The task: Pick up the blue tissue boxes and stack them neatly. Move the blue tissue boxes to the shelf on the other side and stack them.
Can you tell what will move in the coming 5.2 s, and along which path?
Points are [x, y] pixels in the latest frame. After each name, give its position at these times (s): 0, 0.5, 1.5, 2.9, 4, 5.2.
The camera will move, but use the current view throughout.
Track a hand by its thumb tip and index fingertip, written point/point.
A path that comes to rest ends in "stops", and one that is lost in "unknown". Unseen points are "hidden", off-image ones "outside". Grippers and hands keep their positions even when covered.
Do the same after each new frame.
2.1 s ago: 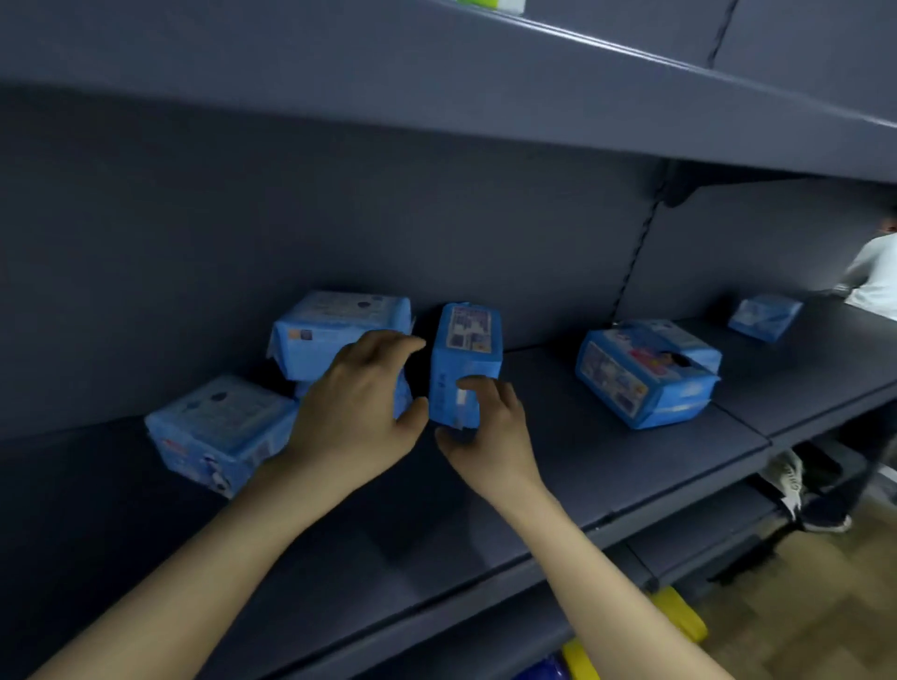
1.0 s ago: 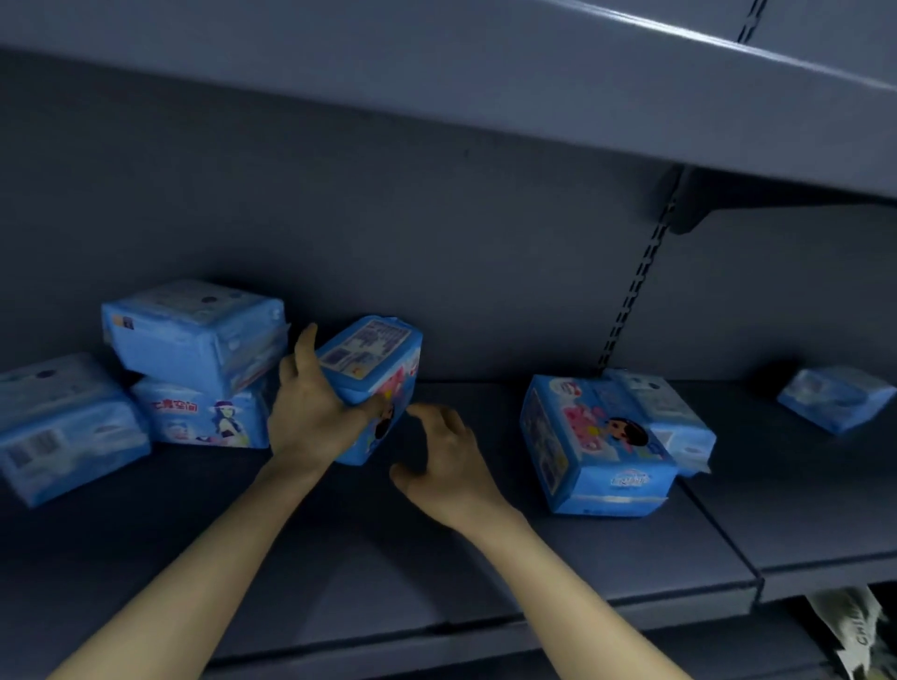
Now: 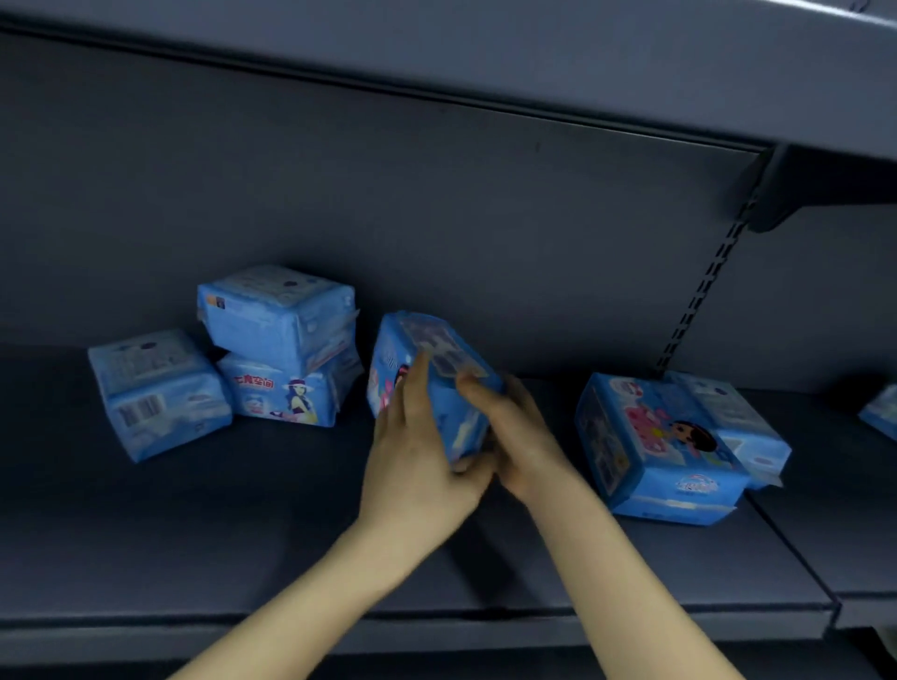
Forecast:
blue tissue pack with cartoon girl: [433, 386] [421, 454] [413, 449] [37, 558] hidden outside
left hand: [492, 453]/[425, 343] [542, 536]/[527, 417] [386, 472]/[333, 397] [5, 578]/outside unknown
right hand: [453, 372]/[453, 362] [464, 381]/[449, 370] [435, 457]/[424, 383] [121, 550]/[125, 448] unknown

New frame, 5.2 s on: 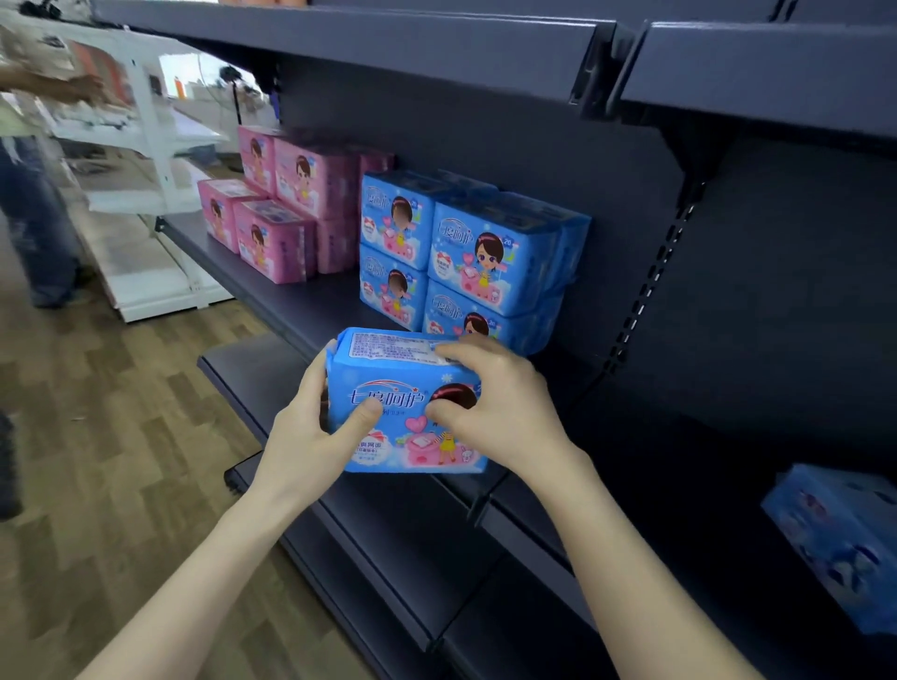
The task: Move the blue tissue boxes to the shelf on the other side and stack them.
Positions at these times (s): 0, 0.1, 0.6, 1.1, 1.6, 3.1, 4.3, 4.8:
blue tissue pack with cartoon girl: [408, 401] [409, 398] [420, 374] [422, 357] [416, 351] [394, 331] stops
left hand: [386, 395]/[346, 337] [390, 390]/[351, 336] [406, 352]/[376, 307] [386, 312]/[380, 279] [358, 291]/[368, 271] [316, 255]/[349, 246] [323, 260]/[356, 251] [325, 258]/[351, 252]
right hand: [425, 403]/[431, 344] [429, 395]/[433, 338] [444, 357]/[450, 310] [422, 322]/[440, 284] [389, 303]/[415, 275] [352, 284]/[374, 259] [358, 293]/[379, 268] [357, 304]/[376, 279]

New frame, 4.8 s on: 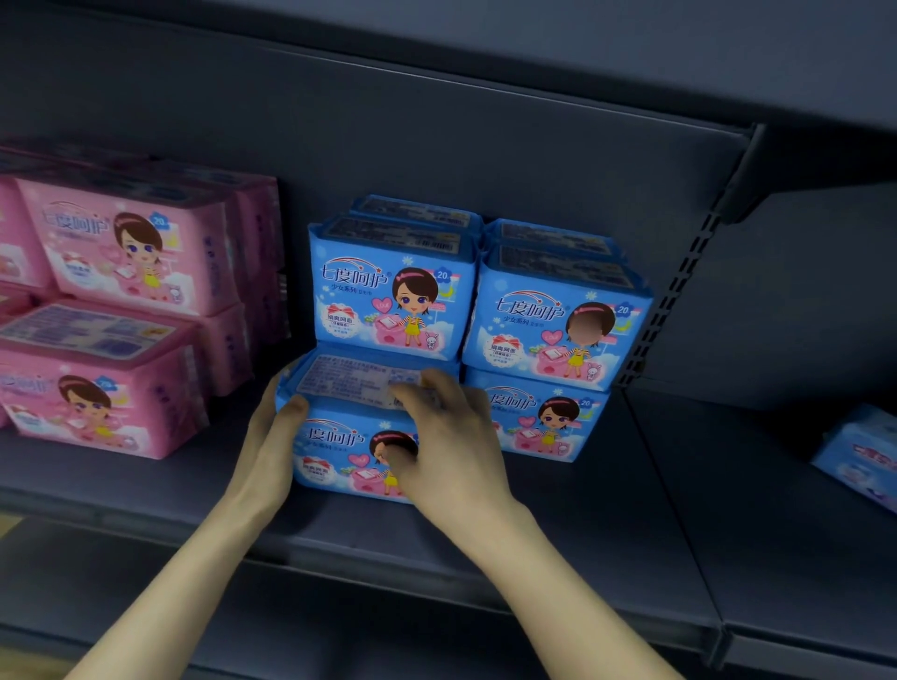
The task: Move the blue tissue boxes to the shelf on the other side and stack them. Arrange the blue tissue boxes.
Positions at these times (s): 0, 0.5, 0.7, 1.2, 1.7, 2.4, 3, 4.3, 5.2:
blue tissue pack with cartoon girl: [363, 425] [367, 423] [364, 420] [360, 406] [360, 406] hidden hidden hidden hidden
left hand: [308, 403]/[323, 366] [315, 403]/[311, 348] [314, 396]/[284, 329] [564, 492]/[532, 411] outside/[841, 630] outside outside outside outside
right hand: [384, 449]/[398, 398] [384, 445]/[396, 394] [386, 433]/[395, 367] [553, 529]/[566, 428] outside outside outside outside outside

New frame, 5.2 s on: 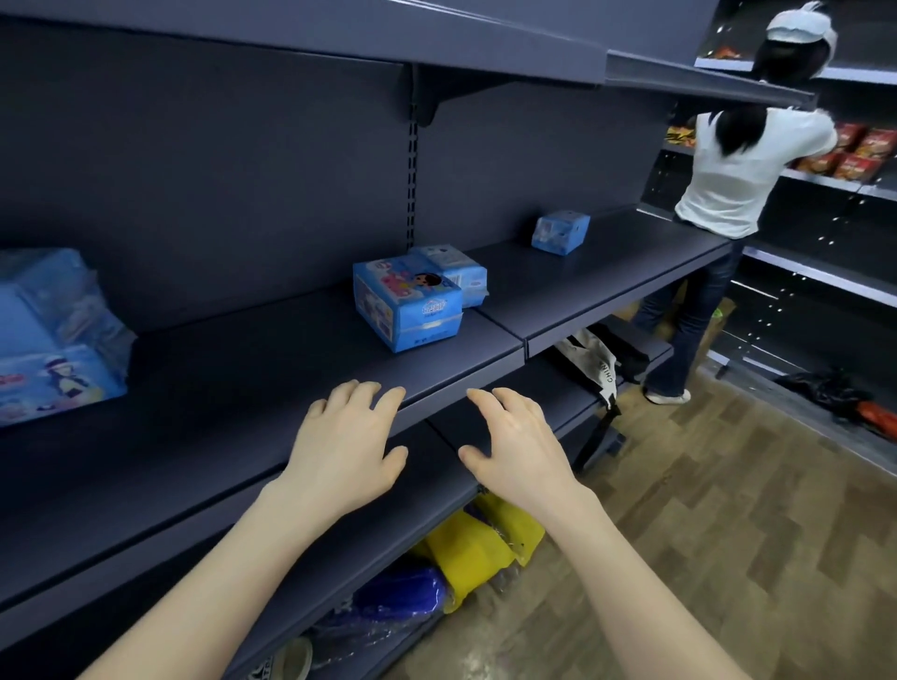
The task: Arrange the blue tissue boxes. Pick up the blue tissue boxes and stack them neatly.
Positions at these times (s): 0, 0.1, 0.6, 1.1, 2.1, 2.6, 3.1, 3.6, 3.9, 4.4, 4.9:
blue tissue pack with cartoon girl: [406, 301] [406, 301] [406, 301] [406, 301] [380, 298] [370, 281] [358, 269] [353, 256] [347, 253] [355, 258] [379, 277]
left hand: [412, 432]/[405, 367] [403, 427]/[397, 365] [374, 376]/[368, 322] [368, 321]/[371, 275] [333, 286]/[304, 258] [341, 270]/[315, 255] [330, 255]/[329, 265] [314, 256]/[351, 280] [311, 261]/[361, 286] [323, 263]/[310, 249] [352, 323]/[328, 253]
right hand: [462, 439]/[468, 378] [453, 434]/[460, 376] [432, 379]/[441, 331] [429, 322]/[445, 273] [391, 320]/[409, 273] [401, 325]/[410, 267] [404, 305]/[414, 229] [409, 279]/[418, 239] [401, 274]/[407, 236] [419, 249]/[406, 261] [405, 300]/[411, 253]

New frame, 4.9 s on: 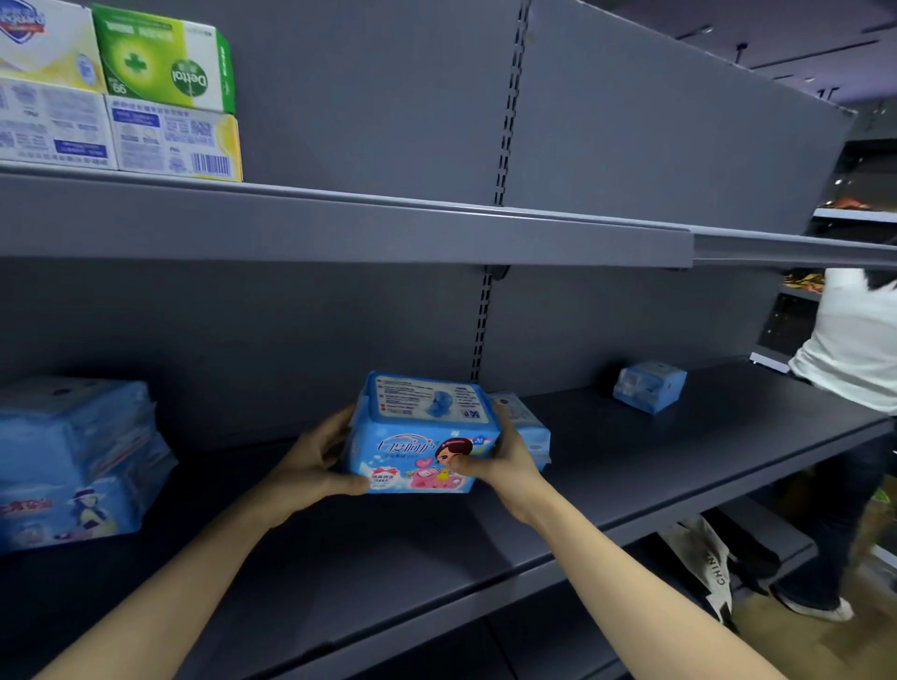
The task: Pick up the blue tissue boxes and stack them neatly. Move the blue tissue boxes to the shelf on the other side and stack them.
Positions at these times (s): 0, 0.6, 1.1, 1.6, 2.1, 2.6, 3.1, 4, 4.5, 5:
blue tissue pack with cartoon girl: [422, 433] [429, 414] [435, 445] [412, 480] [406, 478] [387, 492] [105, 593] hidden hidden hidden
left hand: [373, 494]/[371, 406] [352, 379]/[375, 388] [386, 489]/[398, 363] [395, 508]/[371, 428] [376, 493]/[356, 432] [351, 493]/[330, 439] [22, 616]/[0, 554] unknown
right hand: [443, 468]/[459, 412] [473, 409]/[443, 431] [467, 438]/[436, 486] [454, 426]/[460, 418] [424, 478]/[426, 422] [400, 489]/[395, 431] [139, 576]/[121, 496] unknown

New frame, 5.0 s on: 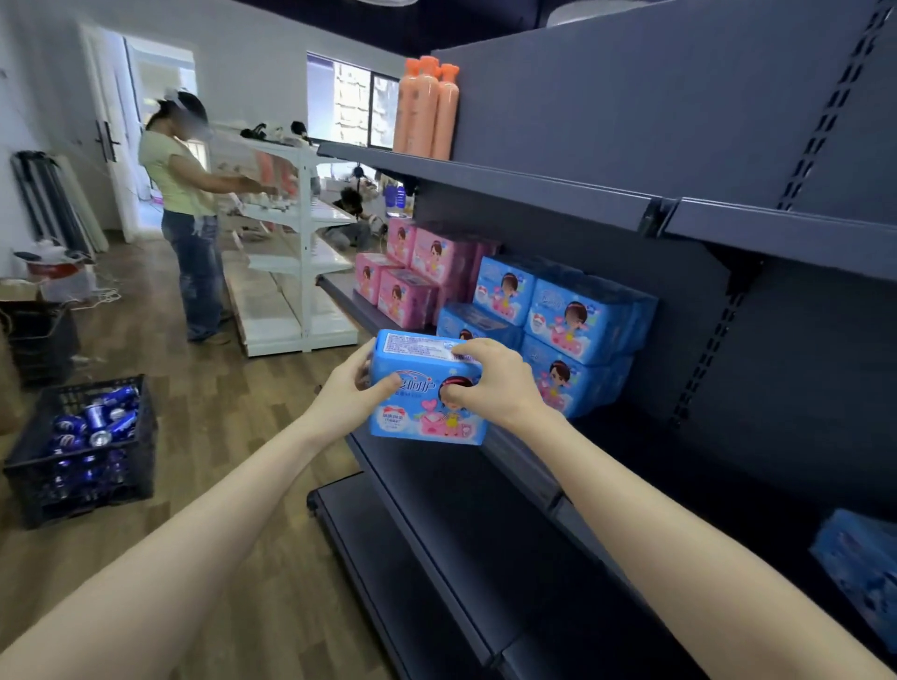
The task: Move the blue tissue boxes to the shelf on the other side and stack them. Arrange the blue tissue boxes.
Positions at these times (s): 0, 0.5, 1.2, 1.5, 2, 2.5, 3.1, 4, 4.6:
blue tissue pack with cartoon girl: [429, 388] [525, 390] [537, 380] [533, 380] [533, 382] [530, 380] [525, 377] stops
left hand: [400, 376]/[398, 339] [503, 375]/[503, 348] [519, 363]/[528, 345] [518, 365]/[531, 344] [520, 366]/[532, 344] [516, 366]/[523, 352] [515, 362]/[535, 345] [487, 384]/[513, 360] [485, 385]/[510, 362]
right hand: [446, 384]/[452, 347] [538, 391]/[548, 359] [543, 383]/[565, 360] [539, 380]/[562, 359] [540, 382]/[563, 363] [539, 382]/[564, 364] [536, 382]/[559, 361] [530, 375]/[553, 358] [529, 375]/[555, 357]

